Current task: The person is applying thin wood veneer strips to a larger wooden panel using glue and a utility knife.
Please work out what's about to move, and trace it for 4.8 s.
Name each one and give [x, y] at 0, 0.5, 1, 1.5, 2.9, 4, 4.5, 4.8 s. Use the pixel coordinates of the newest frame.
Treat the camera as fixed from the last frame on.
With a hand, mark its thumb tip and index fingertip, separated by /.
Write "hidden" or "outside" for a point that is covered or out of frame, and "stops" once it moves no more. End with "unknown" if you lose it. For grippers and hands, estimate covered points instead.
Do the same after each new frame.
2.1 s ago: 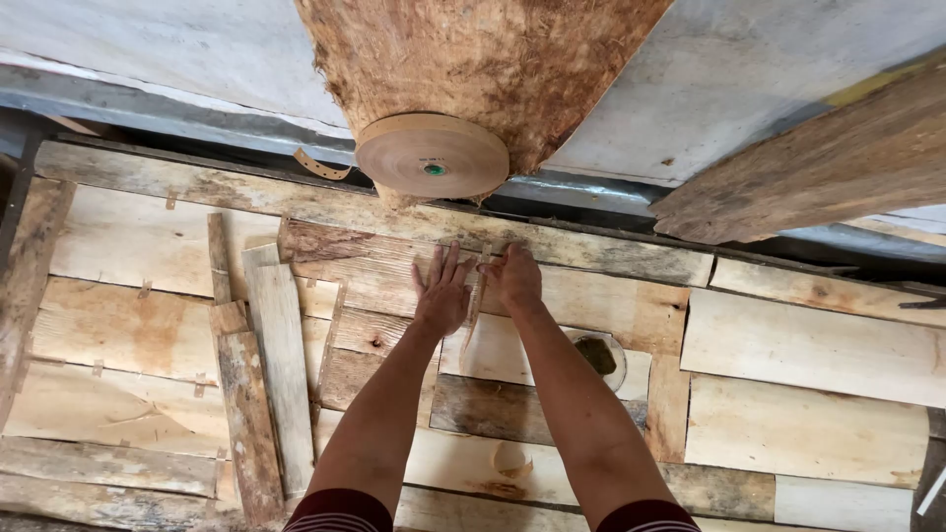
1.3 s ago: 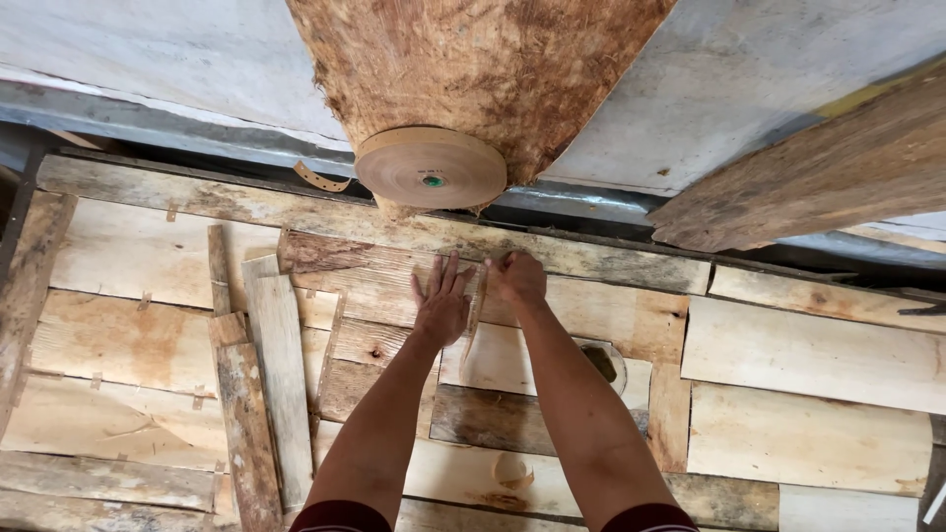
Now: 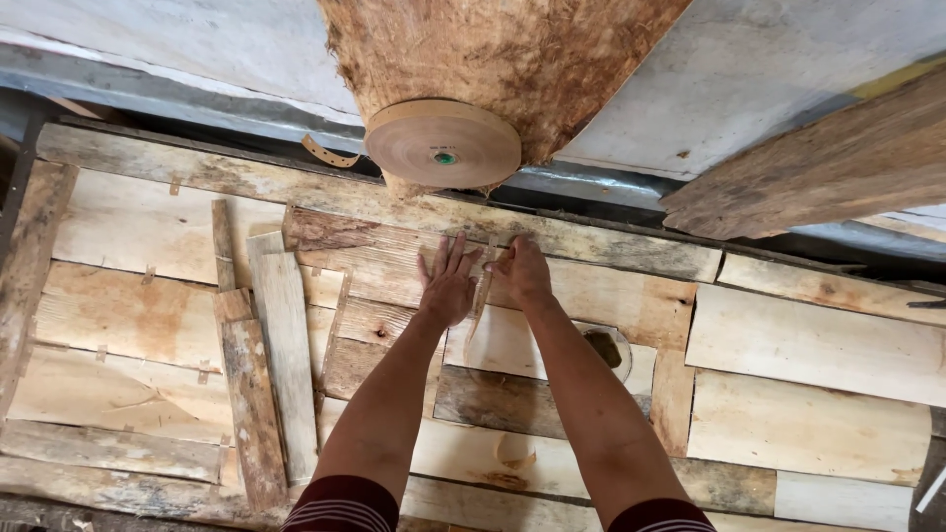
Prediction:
red utility knife: hidden [593, 484] [593, 484] [593, 484] hidden [613, 476] [599, 440] [573, 434]
left hand: [473, 280]/[480, 250] [473, 279]/[481, 248] [477, 298]/[482, 250] [478, 305]/[483, 249] [466, 299]/[474, 266] [466, 343]/[458, 330] [474, 397]/[465, 362] [463, 381]/[458, 351]
right hand: [486, 270]/[512, 256] [485, 279]/[511, 251] [483, 285]/[511, 255] [483, 292]/[505, 258] [510, 299]/[505, 283] [562, 428]/[567, 406] [591, 456]/[612, 424] [570, 455]/[583, 421]

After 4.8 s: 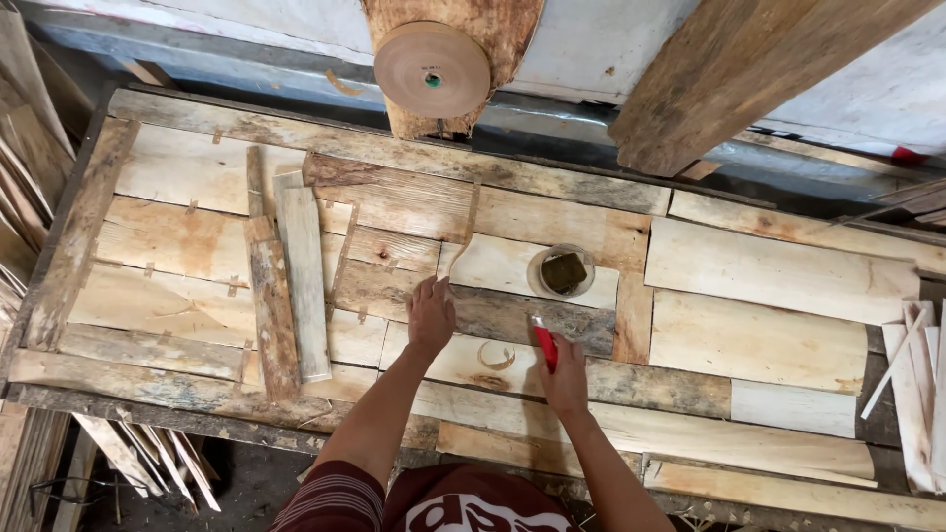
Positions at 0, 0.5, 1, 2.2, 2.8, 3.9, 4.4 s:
red utility knife: [545, 344] [494, 275] [484, 267] [486, 269] [486, 280] stops
left hand: [450, 303]/[445, 277] [443, 267]/[445, 241] [442, 268]/[457, 233] [444, 260]/[459, 229] [442, 254]/[459, 225] stops
right hand: [544, 365]/[554, 332] [495, 294]/[505, 262] [486, 277]/[493, 261] [488, 278]/[496, 264] [490, 296]/[495, 274] [484, 231]/[468, 199] [489, 249]/[460, 224]

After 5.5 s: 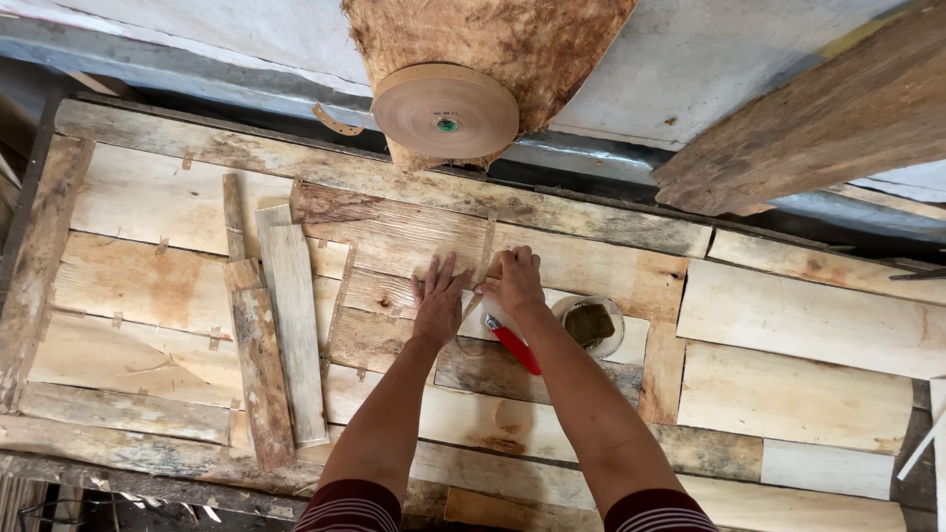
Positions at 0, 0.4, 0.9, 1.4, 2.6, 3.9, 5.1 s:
strip of brown paper tape: [477, 294] [478, 298] [477, 297] [479, 293] [485, 274] [484, 272] [480, 312]
left hand: [457, 295]/[472, 269] [457, 295]/[472, 269] [456, 296]/[472, 267] [455, 298]/[471, 266] [476, 245]/[479, 210] [466, 256]/[479, 218] [479, 329]/[473, 330]
right hand: [476, 293]/[497, 266] [483, 289]/[500, 267] [478, 294]/[498, 267] [478, 271]/[495, 267] [484, 239]/[498, 243] [497, 209]/[504, 243] [509, 377]/[518, 358]

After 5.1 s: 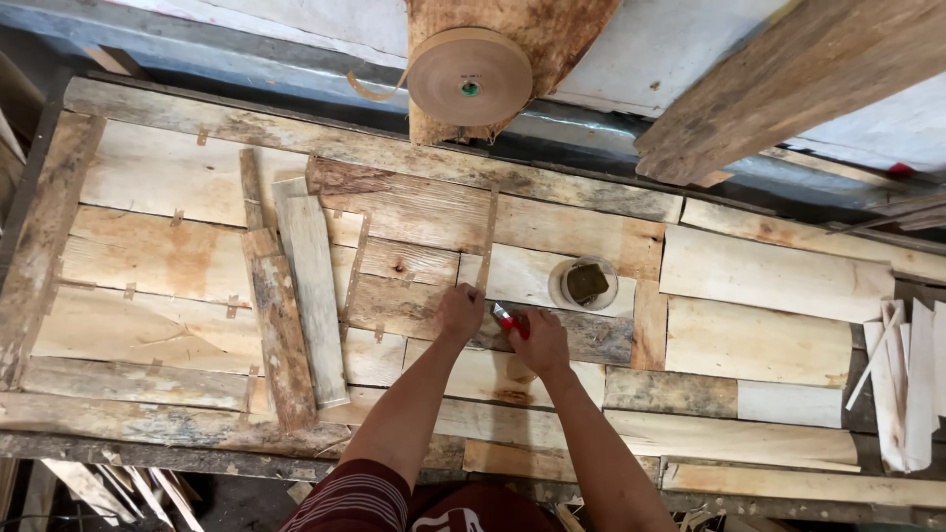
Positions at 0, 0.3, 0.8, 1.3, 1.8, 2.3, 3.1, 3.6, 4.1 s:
red utility knife: [511, 322] [516, 330] [516, 330] [516, 330] [516, 330] [516, 330] [537, 334] stops
strip of brown paper tape: [482, 278] [481, 272] [480, 274] [487, 271] [493, 277] [456, 315] [457, 356] [468, 353] [480, 362]
left hand: [483, 292]/[476, 296] [488, 293]/[480, 296] [484, 294]/[477, 299] [496, 290]/[490, 290] [516, 311]/[510, 312] [464, 309]/[462, 312] [465, 350]/[461, 347] [468, 357]/[466, 352] [474, 371]/[471, 369]
right hand: [514, 331]/[522, 314] [502, 279]/[504, 271] [478, 258]/[494, 259] [475, 262]/[492, 261] [473, 259]/[490, 259] [482, 252]/[492, 254] [535, 346]/[538, 328] [555, 335]/[555, 315] [551, 331]/[554, 309]

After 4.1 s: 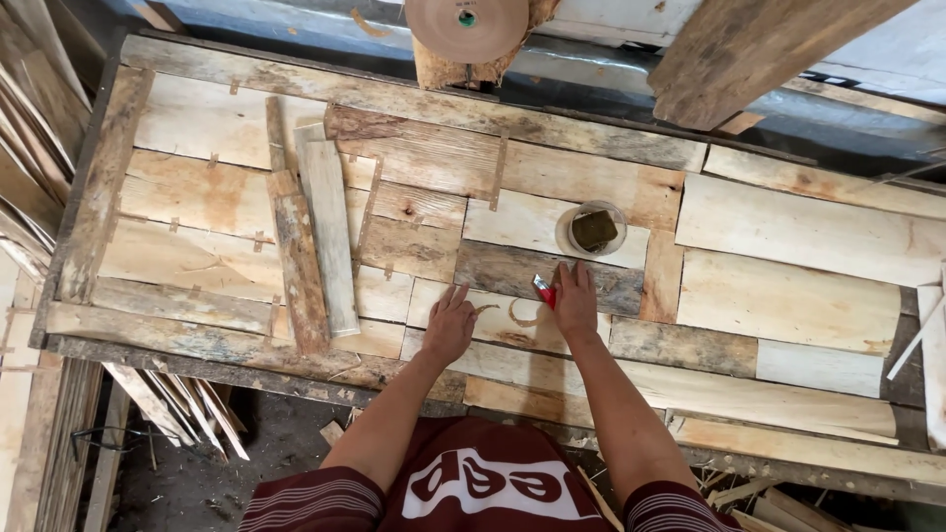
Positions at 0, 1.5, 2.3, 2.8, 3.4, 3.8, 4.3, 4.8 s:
red utility knife: [547, 294] hidden [565, 312] stops
strip of brown paper tape: [480, 309] [527, 295] [594, 253] [604, 229] [599, 223] [605, 217] [600, 225] [596, 230]
left hand: [474, 317]/[471, 315] [523, 306]/[520, 303] [571, 268]/[569, 263] [584, 232]/[578, 223] [585, 231]/[578, 218] stops
right hand: [557, 284]/[561, 262] [536, 286]/[534, 288] [608, 245]/[614, 241] [613, 230]/[635, 223] [586, 232]/[614, 234] [586, 230]/[615, 237] [585, 233]/[616, 235] [582, 238]/[611, 239]

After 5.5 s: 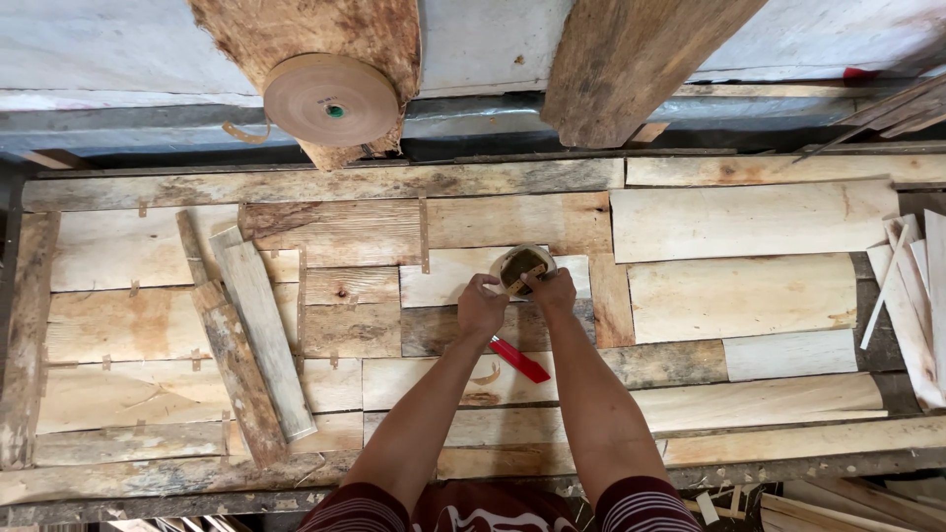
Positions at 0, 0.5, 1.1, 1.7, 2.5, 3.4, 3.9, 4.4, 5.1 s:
strip of brown paper tape: [522, 281] [503, 299] [505, 299] [482, 311] [406, 319] [401, 306] stops
left hand: [505, 296]/[495, 283] [480, 323]/[471, 309] [473, 328]/[465, 317] [460, 345]/[459, 337] [402, 357]/[397, 349] [405, 340]/[401, 335] [403, 342]/[401, 336] [400, 342]/[398, 340] [392, 309]/[389, 278]
right hand: [521, 276]/[548, 277] [524, 275]/[549, 279] [537, 272]/[539, 273] [507, 279]/[512, 279] [406, 281]/[411, 280] [395, 268]/[402, 264] [396, 268]/[402, 264] [396, 270]/[403, 260] [407, 283]/[410, 275]

